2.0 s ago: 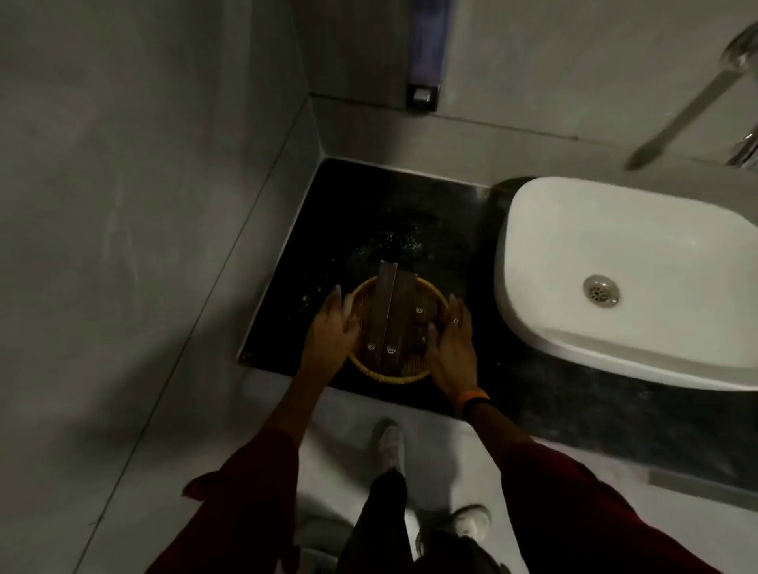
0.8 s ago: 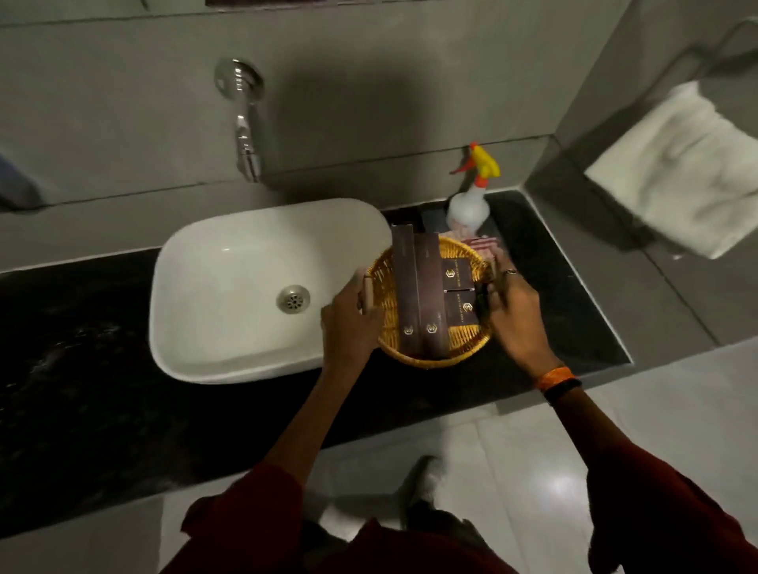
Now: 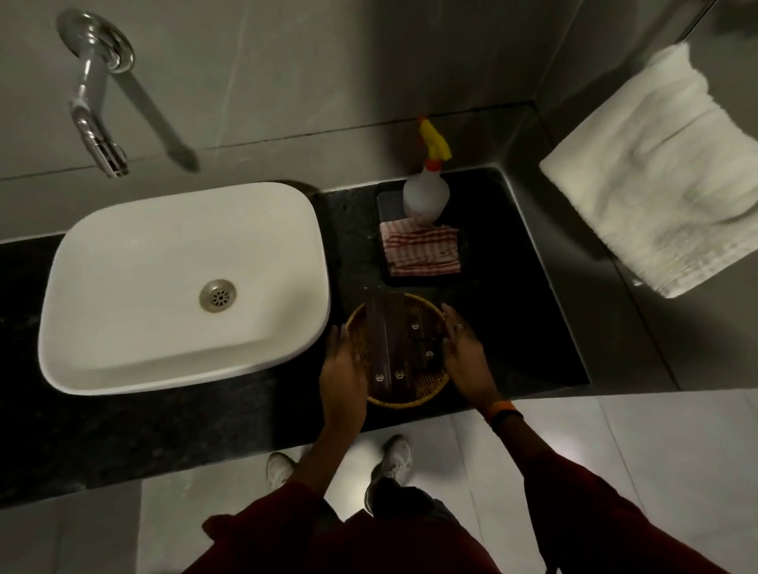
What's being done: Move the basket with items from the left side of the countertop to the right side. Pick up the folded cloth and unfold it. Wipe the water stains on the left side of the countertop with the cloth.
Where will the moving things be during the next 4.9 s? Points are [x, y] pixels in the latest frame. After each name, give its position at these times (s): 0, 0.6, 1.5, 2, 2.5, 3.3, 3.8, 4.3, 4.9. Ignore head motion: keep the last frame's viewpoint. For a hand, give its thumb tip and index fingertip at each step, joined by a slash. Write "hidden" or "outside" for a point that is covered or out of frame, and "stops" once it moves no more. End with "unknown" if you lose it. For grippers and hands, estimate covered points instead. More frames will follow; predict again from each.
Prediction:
red and white checked cloth: [420, 247] [422, 250] [187, 319] outside outside [60, 348] outside [5, 327] outside
left hand: [354, 354]/[340, 325] [400, 252]/[390, 234] [163, 317]/[139, 267] outside outside [3, 443]/outside outside [29, 330]/[35, 299] outside
right hand: [442, 338]/[444, 309] [434, 249]/[454, 230] [214, 339]/[226, 251] outside/[23, 379] [12, 434]/[31, 401] [33, 358]/[67, 321] outside [24, 411]/[62, 361] [13, 414]/[58, 361]

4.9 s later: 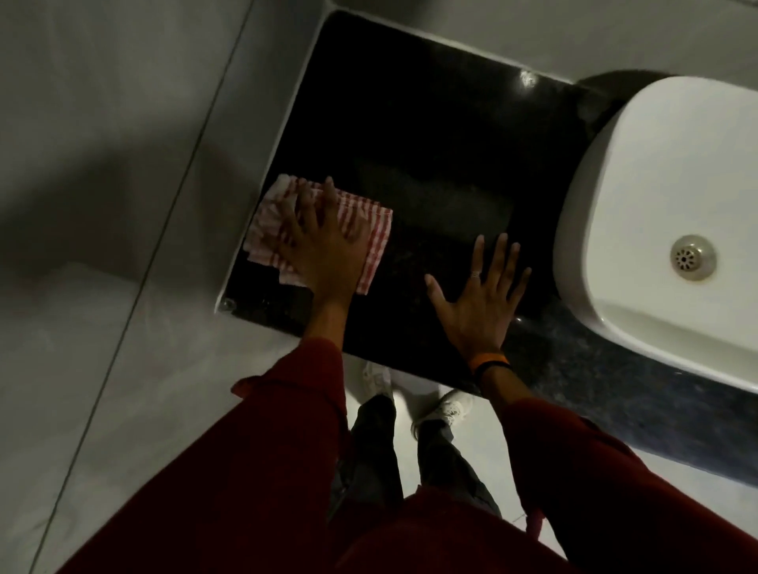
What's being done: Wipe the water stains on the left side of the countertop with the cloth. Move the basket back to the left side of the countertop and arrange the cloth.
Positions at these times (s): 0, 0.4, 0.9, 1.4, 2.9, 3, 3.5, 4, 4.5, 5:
round wicker basket with toiletry boxes: outside outside outside outside outside outside outside outside [742, 447] [497, 384]
red and white checked cloth: [320, 234] [316, 293] [345, 288] [423, 338] [464, 164] [450, 166] stops
left hand: [363, 219]/[326, 188] [350, 261]/[302, 247] [287, 210]/[268, 190] [352, 253]/[341, 220] [389, 249]/[379, 206] [385, 248]/[373, 206] [655, 442]/[658, 389] outside outside [470, 371]/[471, 335]
right hand: [430, 277]/[487, 241] [432, 279]/[483, 244] [266, 314]/[291, 260] [417, 378]/[377, 360] [424, 202]/[451, 155] [429, 254]/[457, 207] [677, 422]/[730, 396] outside outside [588, 417]/[582, 395]

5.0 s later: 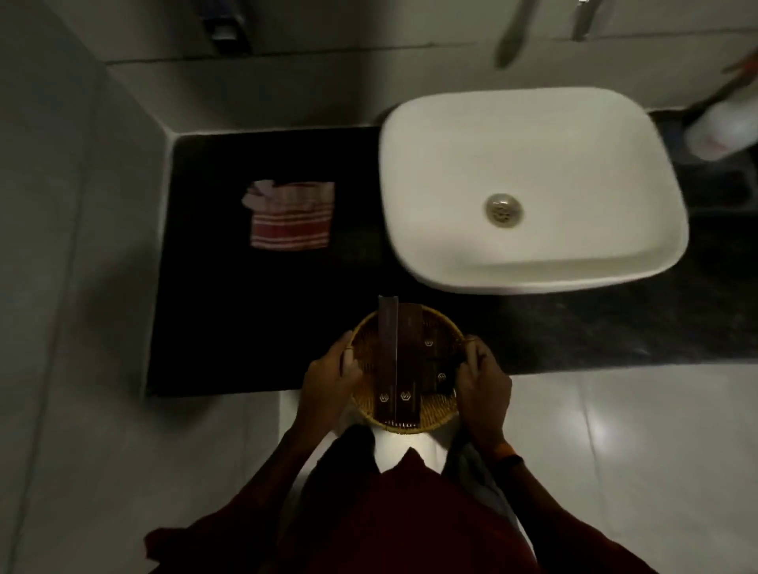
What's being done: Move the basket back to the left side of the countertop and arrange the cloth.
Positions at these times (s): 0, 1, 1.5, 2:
round wicker basket with toiletry boxes: [409, 368] [308, 299] stops
red and white checked cloth: [290, 214] [297, 214] [353, 157] [710, 177]
left hand: [358, 361]/[355, 333] [276, 191]/[264, 198] [327, 135]/[319, 119] [703, 148]/[684, 138]
right hand: [468, 361]/[462, 346] [310, 191]/[324, 202] [380, 129]/[391, 132] [752, 165]/[757, 162]

